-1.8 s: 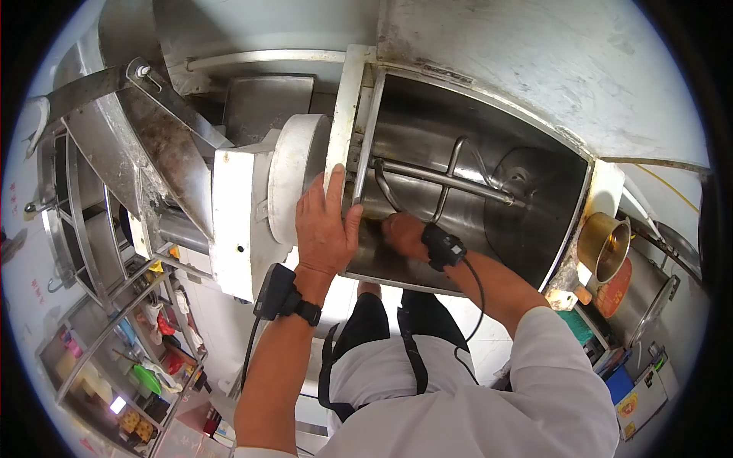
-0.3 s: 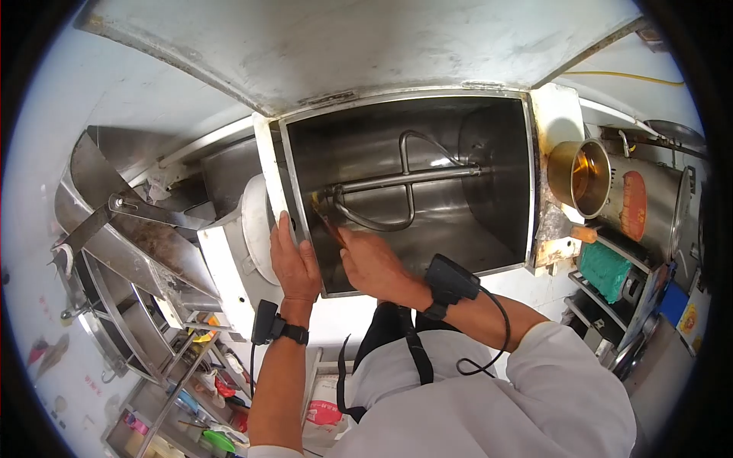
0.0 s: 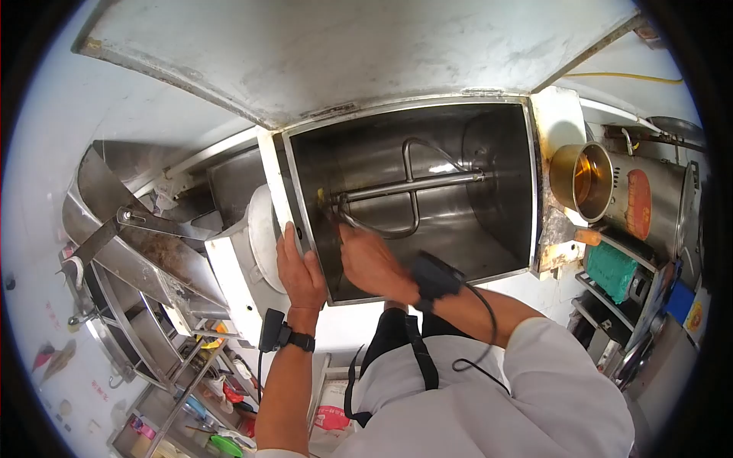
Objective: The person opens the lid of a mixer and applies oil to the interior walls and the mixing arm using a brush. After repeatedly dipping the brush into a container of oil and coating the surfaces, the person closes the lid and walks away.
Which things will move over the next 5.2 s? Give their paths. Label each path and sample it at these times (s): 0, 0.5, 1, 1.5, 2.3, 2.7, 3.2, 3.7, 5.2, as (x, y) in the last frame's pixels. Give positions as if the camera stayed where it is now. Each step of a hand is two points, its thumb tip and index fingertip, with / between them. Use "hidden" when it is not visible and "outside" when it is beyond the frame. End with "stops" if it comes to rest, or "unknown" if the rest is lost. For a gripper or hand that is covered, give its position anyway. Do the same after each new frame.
wooden-handled oil brush: (333, 219) (344, 200) (335, 176) (334, 163) (378, 143) (380, 150) (409, 140) (566, 181) (572, 220)
left hand: (309, 249)/(290, 225) (310, 249)/(289, 226) (311, 250)/(287, 225) (309, 249)/(288, 226) (308, 250)/(287, 228) (309, 250)/(288, 229) (310, 252)/(289, 228) (315, 255)/(288, 229) (284, 168)/(265, 168)
right hand: (348, 244)/(346, 233) (356, 216)/(352, 201) (347, 202)/(343, 189) (345, 183)/(339, 171) (399, 166)/(385, 143) (386, 162)/(381, 158) (413, 150)/(406, 156) (573, 216)/(565, 199) (574, 249)/(567, 248)

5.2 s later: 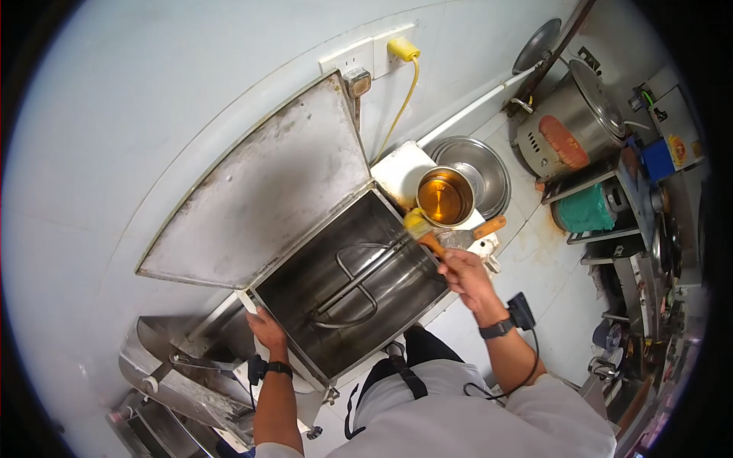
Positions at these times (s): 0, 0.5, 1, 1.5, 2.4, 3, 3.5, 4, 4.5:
wooden-handled oil brush: (428, 238) (373, 228) (372, 223) (320, 274) (355, 229) (320, 262) (333, 246) (308, 265) (279, 295)
right hand: (444, 254)/(440, 257) (369, 232)/(366, 234) (373, 234)/(371, 233) (320, 270)/(324, 267) (351, 234)/(349, 234) (319, 267)/(318, 268) (326, 251)/(324, 252) (305, 271)/(304, 270) (281, 292)/(280, 293)

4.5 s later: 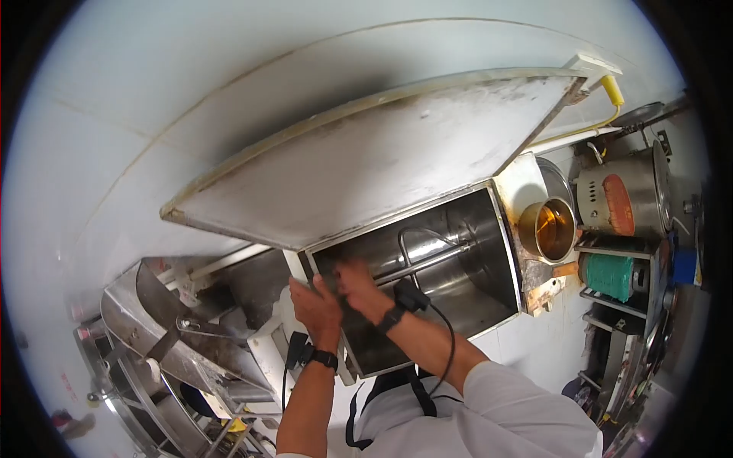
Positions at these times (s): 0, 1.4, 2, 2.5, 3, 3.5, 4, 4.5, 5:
wooden-handled oil brush: (338, 268) (439, 219) (421, 225) hidden hidden hidden hidden (380, 239) (427, 222)
right hand: (341, 264)/(340, 265) (435, 225)/(429, 225) (421, 222)/(417, 228) (397, 230)/(397, 233) (416, 224)/(414, 224) (372, 254)/(374, 248) (362, 262)/(363, 263) (375, 245)/(374, 241) (426, 230)/(424, 220)

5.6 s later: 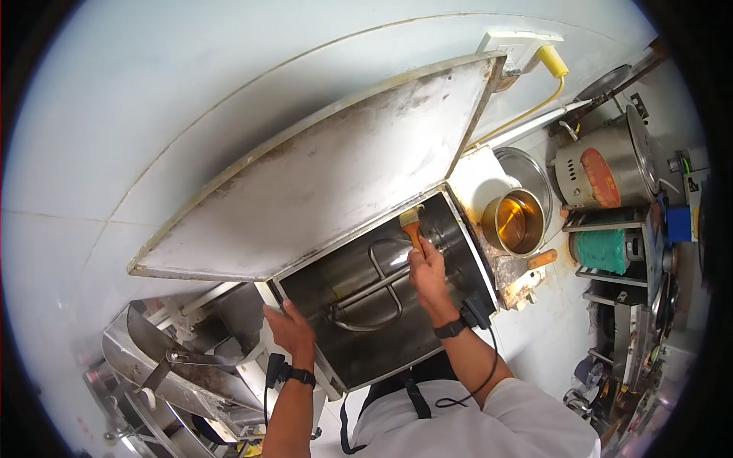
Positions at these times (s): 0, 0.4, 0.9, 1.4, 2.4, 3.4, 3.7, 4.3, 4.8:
wooden-handled oil brush: (412, 231) (380, 253) (339, 267) (363, 250) (406, 228) (374, 262) (499, 255) (518, 235) (525, 262)
right hand: (410, 249)/(405, 243) (383, 274)/(389, 250) (330, 280)/(329, 276) (361, 256)/(360, 248) (391, 237)/(393, 239) (376, 277)/(376, 271) (520, 281)/(516, 265) (532, 242)/(530, 250) (542, 274)/(531, 274)

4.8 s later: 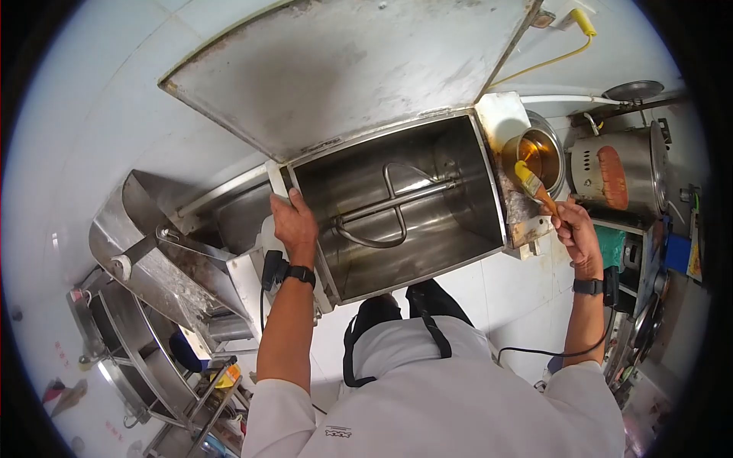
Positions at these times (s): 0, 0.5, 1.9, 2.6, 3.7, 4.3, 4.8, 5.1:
wooden-handled oil brush: (542, 194) (361, 259) (377, 244) hidden (366, 234) (376, 217) (384, 254) (385, 257)
right hand: (557, 208)/(546, 207) (369, 261)/(372, 257) (390, 234)/(387, 232) (385, 234)/(385, 232) (379, 234)/(368, 234) (394, 225)/(381, 221) (408, 256)/(394, 257) (406, 256)/(400, 254)

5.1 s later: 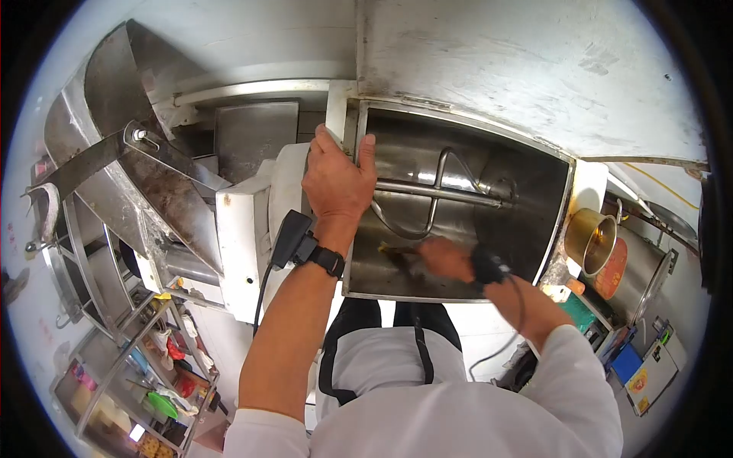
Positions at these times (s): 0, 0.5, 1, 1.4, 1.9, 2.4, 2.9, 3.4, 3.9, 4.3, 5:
wooden-handled oil brush: (404, 250) (458, 227) (451, 223) (437, 219) (403, 212) (419, 197) (433, 184) (468, 212) (461, 192) (474, 249) (470, 227)
right hand: (429, 260)/(422, 254) (470, 250)/(467, 240) (453, 231)/(441, 220) (443, 227)/(439, 221) (423, 218)/(424, 211) (446, 216)/(450, 221) (437, 207)/(441, 207) (456, 226)/(459, 229) (450, 215)/(453, 210) (470, 260)/(482, 260) (451, 235)/(452, 236)

